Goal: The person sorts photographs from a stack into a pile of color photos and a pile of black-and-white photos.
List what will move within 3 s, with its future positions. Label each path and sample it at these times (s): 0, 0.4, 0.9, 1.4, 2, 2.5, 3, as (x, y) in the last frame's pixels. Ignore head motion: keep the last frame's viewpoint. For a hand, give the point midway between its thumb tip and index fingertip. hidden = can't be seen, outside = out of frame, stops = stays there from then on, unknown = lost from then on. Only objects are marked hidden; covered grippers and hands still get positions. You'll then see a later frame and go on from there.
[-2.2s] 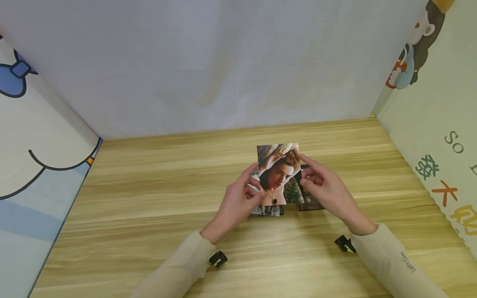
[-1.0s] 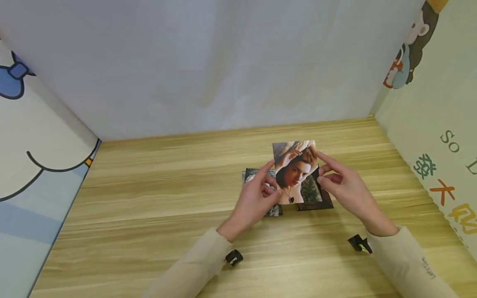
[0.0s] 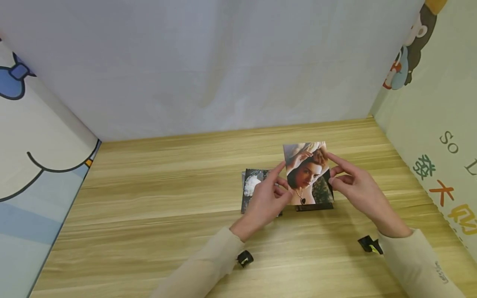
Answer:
left hand: (281, 175) (283, 177) (286, 178) (285, 177) (284, 179) (284, 177) (283, 187)
right hand: (320, 164) (322, 167) (324, 167) (321, 168) (318, 171) (316, 171) (313, 172)

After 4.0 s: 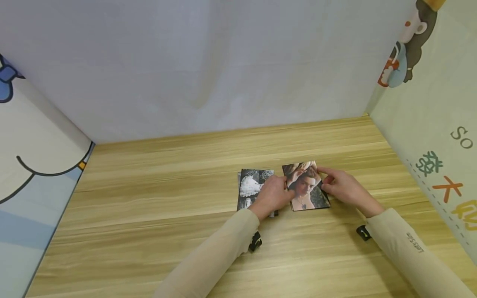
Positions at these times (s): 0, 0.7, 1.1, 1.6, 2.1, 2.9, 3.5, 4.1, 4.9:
left hand: (282, 191) (287, 190) (290, 181) (261, 178) (247, 182) (239, 189) (238, 192) (240, 195) (243, 196)
right hand: (312, 176) (312, 175) (315, 174) (307, 175) (296, 179) (282, 182) (276, 185) (275, 189) (273, 188)

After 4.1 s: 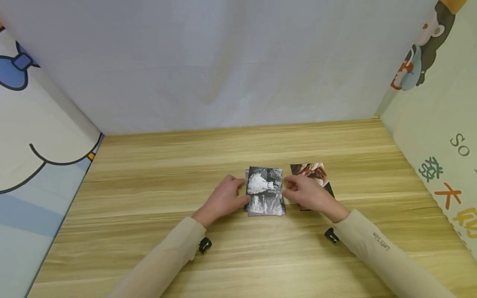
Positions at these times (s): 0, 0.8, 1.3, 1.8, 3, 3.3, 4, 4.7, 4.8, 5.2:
black-and-white photo of a white dress: (265, 190) (264, 190) (264, 185) (264, 181) (258, 177) (258, 181) (251, 186) (236, 186) (235, 187) (225, 189)
left hand: (244, 186) (246, 187) (245, 185) (241, 183) (235, 179) (234, 183) (225, 188) (212, 187) (211, 187) (203, 189)
right hand: (278, 183) (276, 182) (276, 179) (275, 175) (274, 173) (274, 175) (267, 179) (253, 179) (251, 179) (242, 181)

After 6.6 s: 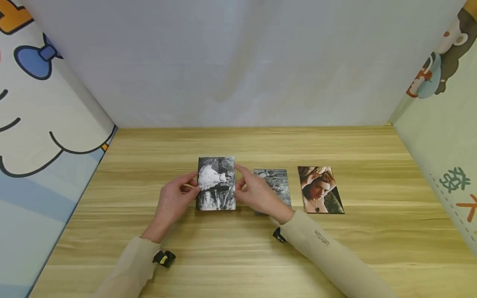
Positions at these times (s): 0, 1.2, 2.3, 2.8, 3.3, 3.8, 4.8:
left hand: (198, 178) (198, 184) (201, 181) (218, 181) (237, 182) (249, 184) (251, 186)
right hand: (232, 177) (231, 185) (245, 177) (263, 176) (281, 177) (287, 180) (284, 184)

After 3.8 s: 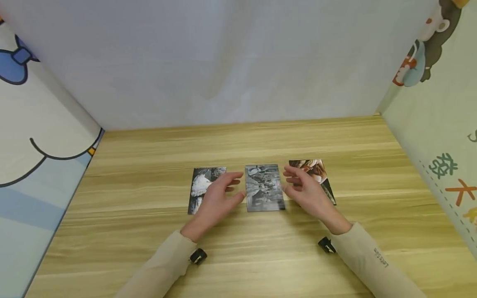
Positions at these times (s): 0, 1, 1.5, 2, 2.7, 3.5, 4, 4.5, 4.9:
black-and-white group photo: (264, 187) (264, 187) (264, 187) (271, 196) (262, 181) (261, 173) (260, 171) (256, 169) (253, 168)
left hand: (241, 181) (243, 183) (248, 191) (251, 194) (244, 179) (241, 172) (239, 170) (234, 169) (231, 168)
right hand: (279, 175) (276, 179) (286, 191) (280, 189) (273, 175) (274, 171) (274, 169) (271, 167) (269, 167)

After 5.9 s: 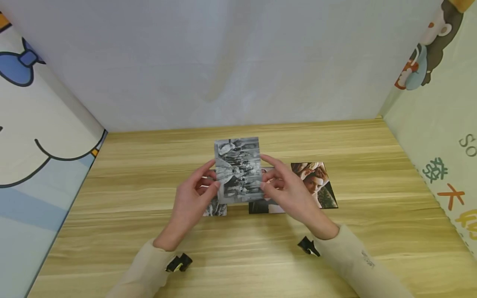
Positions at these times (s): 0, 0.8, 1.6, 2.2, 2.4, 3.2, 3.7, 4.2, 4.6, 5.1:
black-and-white group photo: (238, 170) (220, 172) (210, 175) (206, 180) (205, 183) (207, 186) (207, 187) (208, 188) stops
left hand: (216, 171) (199, 172) (190, 174) (188, 178) (187, 179) (189, 182) (190, 182) (191, 183) stops
right hand: (256, 169) (238, 169) (227, 171) (223, 175) (222, 177) (222, 179) stops

